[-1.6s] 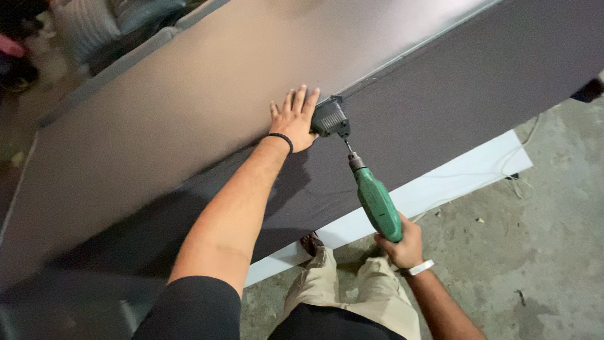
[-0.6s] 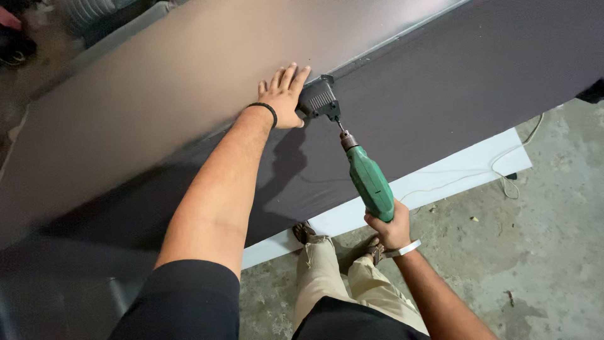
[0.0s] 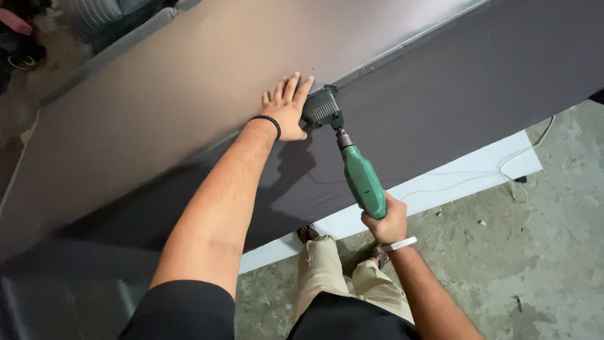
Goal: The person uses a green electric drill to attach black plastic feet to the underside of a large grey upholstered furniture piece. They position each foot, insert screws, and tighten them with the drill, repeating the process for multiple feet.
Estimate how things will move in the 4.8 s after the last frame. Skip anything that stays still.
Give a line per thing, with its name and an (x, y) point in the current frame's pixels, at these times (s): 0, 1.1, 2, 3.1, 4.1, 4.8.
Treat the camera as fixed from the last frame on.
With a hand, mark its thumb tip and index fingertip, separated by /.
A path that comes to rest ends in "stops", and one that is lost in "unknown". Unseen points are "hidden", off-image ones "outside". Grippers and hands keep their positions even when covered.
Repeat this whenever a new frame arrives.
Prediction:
green electric drill: (362, 179) (364, 176) (353, 171) (351, 173) (398, 179) (416, 150)
left hand: (301, 139)/(309, 78) (299, 139)/(316, 74) (299, 134)/(313, 70) (298, 132)/(319, 70) (309, 128)/(308, 82) (315, 35)/(320, 36)
right hand: (366, 214)/(367, 198) (364, 211)/(368, 203) (353, 208)/(353, 200) (359, 207)/(361, 191) (397, 219)/(404, 195) (401, 189)/(406, 181)

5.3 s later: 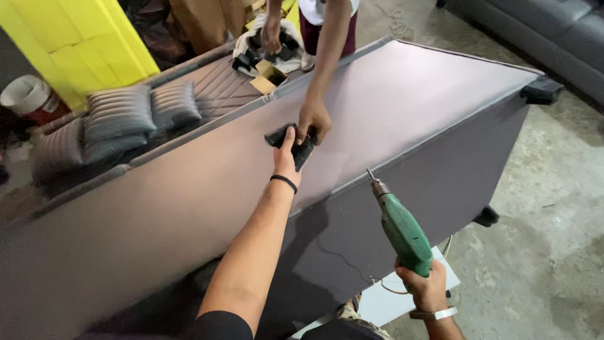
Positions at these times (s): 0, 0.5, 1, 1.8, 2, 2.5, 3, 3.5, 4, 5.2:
green electric drill: (405, 232) (404, 212) (419, 212) (404, 218) (395, 225) (390, 253) (409, 318) outside outside outside
black plastic furniture foot: (294, 144) (361, 223) (373, 230) (358, 239) (350, 250) (345, 276) (359, 339) outside outside outside
bunch of black screws: hidden hidden (316, 158) (277, 204) (307, 230) (329, 252) (292, 316) outside outside hidden
left hand: (288, 128)/(295, 130) (350, 217)/(366, 211) (308, 170)/(302, 166) (277, 202)/(275, 194) (311, 231)/(306, 222) (328, 241)/(331, 235) (308, 288)/(311, 282) outside outside outside
right hand: (402, 270)/(401, 262) (374, 246)/(388, 230) (387, 241)/(401, 229) (374, 252)/(388, 238) (365, 263)/(383, 240) (361, 294)/(379, 268) outside/(398, 330) outside outside outside

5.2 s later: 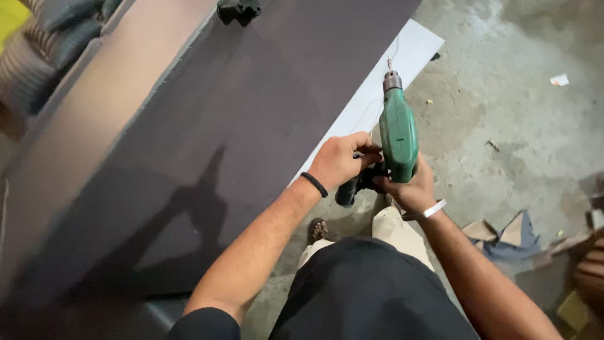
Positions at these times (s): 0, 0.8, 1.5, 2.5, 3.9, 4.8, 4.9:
green electric drill: (398, 133) (403, 142) (393, 168) (373, 144) stops
black plastic furniture foot: (360, 179) (359, 163) (339, 177) (332, 171) (330, 154) (325, 158) (325, 158)
left hand: (378, 158)/(376, 147) (358, 168)/(351, 156) (337, 180)/(333, 172) (331, 178)/(328, 172) (327, 160)/(325, 154) (326, 165)/(321, 159) (327, 164)/(322, 160)
right hand: (376, 180)/(388, 148) (407, 169)/(416, 151) (384, 172)/(374, 162) (339, 170)/(340, 167) (329, 163)/(328, 158) (329, 153)/(331, 152) (328, 156)/(331, 155)

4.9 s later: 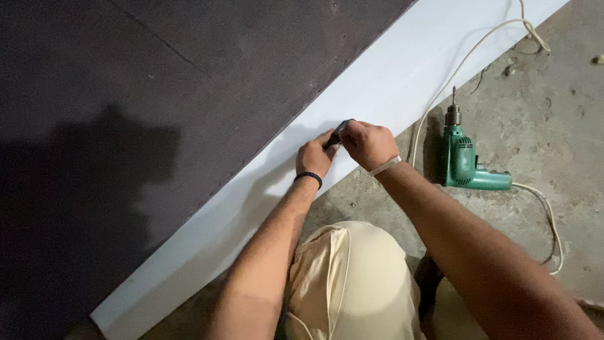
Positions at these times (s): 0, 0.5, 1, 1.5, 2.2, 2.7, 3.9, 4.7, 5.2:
green electric drill: (462, 159) (462, 159) (462, 159) (462, 159) (462, 159) (462, 159) (461, 201) (460, 216) (470, 214)
black plastic furniture foot: (337, 134) (333, 139) (360, 114) (348, 95) (343, 99) (342, 94) (350, 96) (353, 90) (357, 89)
left hand: (337, 146)/(333, 130) (335, 143)/(333, 129) (327, 130)/(322, 110) (331, 134)/(328, 103) (326, 129)/(325, 110) (321, 120)/(322, 107) (331, 107)/(325, 98) (332, 109)/(329, 98) (332, 96)/(329, 93)
right hand: (344, 137)/(351, 136) (339, 146)/(336, 136) (361, 120)/(372, 97) (344, 100)/(364, 76) (341, 113)/(356, 76) (341, 103)/(353, 67) (453, 239)/(475, 203) (465, 253)/(475, 218) (474, 261)/(478, 242)

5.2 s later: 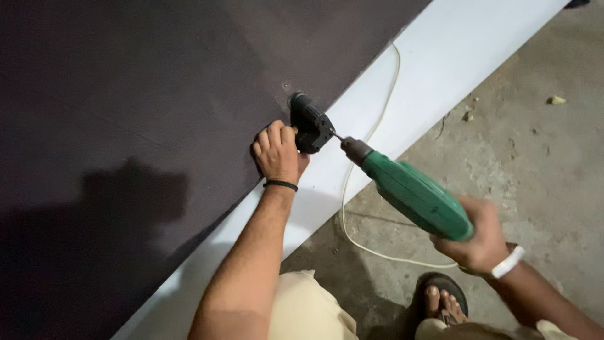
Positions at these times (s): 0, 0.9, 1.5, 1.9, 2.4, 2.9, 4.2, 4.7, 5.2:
green electric drill: (415, 195) (401, 190) (399, 181) (393, 175) (396, 168) (386, 161) (390, 189) (392, 185) (388, 180)
black plastic furniture foot: (311, 124) (311, 127) (315, 97) (331, 65) (343, 47) (351, 56) (365, 100) (372, 75) (352, 56)
left hand: (292, 134)/(289, 131) (294, 139)/(290, 133) (292, 145)/(294, 131) (293, 145)/(293, 131) (295, 143)/(295, 128) (295, 143)/(295, 125) (296, 138)/(292, 123) (299, 137)/(297, 120) (297, 137)/(299, 119)
right hand: (438, 238)/(437, 222) (415, 232)/(418, 217) (415, 224)/(419, 209) (411, 218)/(411, 200) (414, 214)/(411, 187) (404, 203)/(400, 181) (406, 229)/(410, 219) (408, 226)/(408, 213) (404, 222)/(409, 210)

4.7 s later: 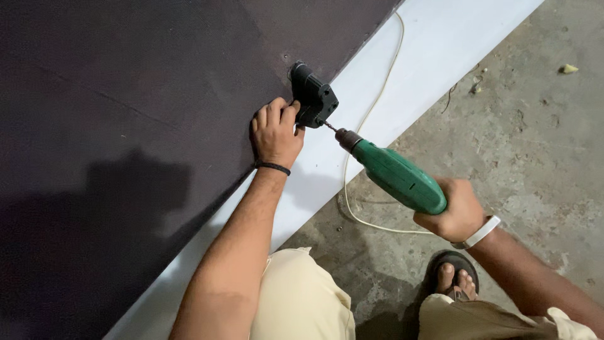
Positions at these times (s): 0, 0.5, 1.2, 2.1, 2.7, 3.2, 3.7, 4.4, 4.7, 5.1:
green electric drill: (398, 177) (397, 173) (385, 170) (373, 165) (429, 170) outside hidden hidden hidden hidden
black plastic furniture foot: (313, 96) (289, 66) (302, 52) (316, 143) hidden hidden hidden hidden hidden hidden
left hand: (300, 126)/(296, 108) (298, 126)/(298, 106) (295, 134)/(300, 109) (292, 136)/(298, 115) (296, 145)/(296, 119) (305, 181)/(307, 167) (235, 191)/(267, 140) unknown
right hand: (420, 216)/(421, 202) (416, 211)/(422, 198) (406, 202)/(401, 176) (397, 198)/(394, 178) (468, 215)/(454, 173) outside unknown

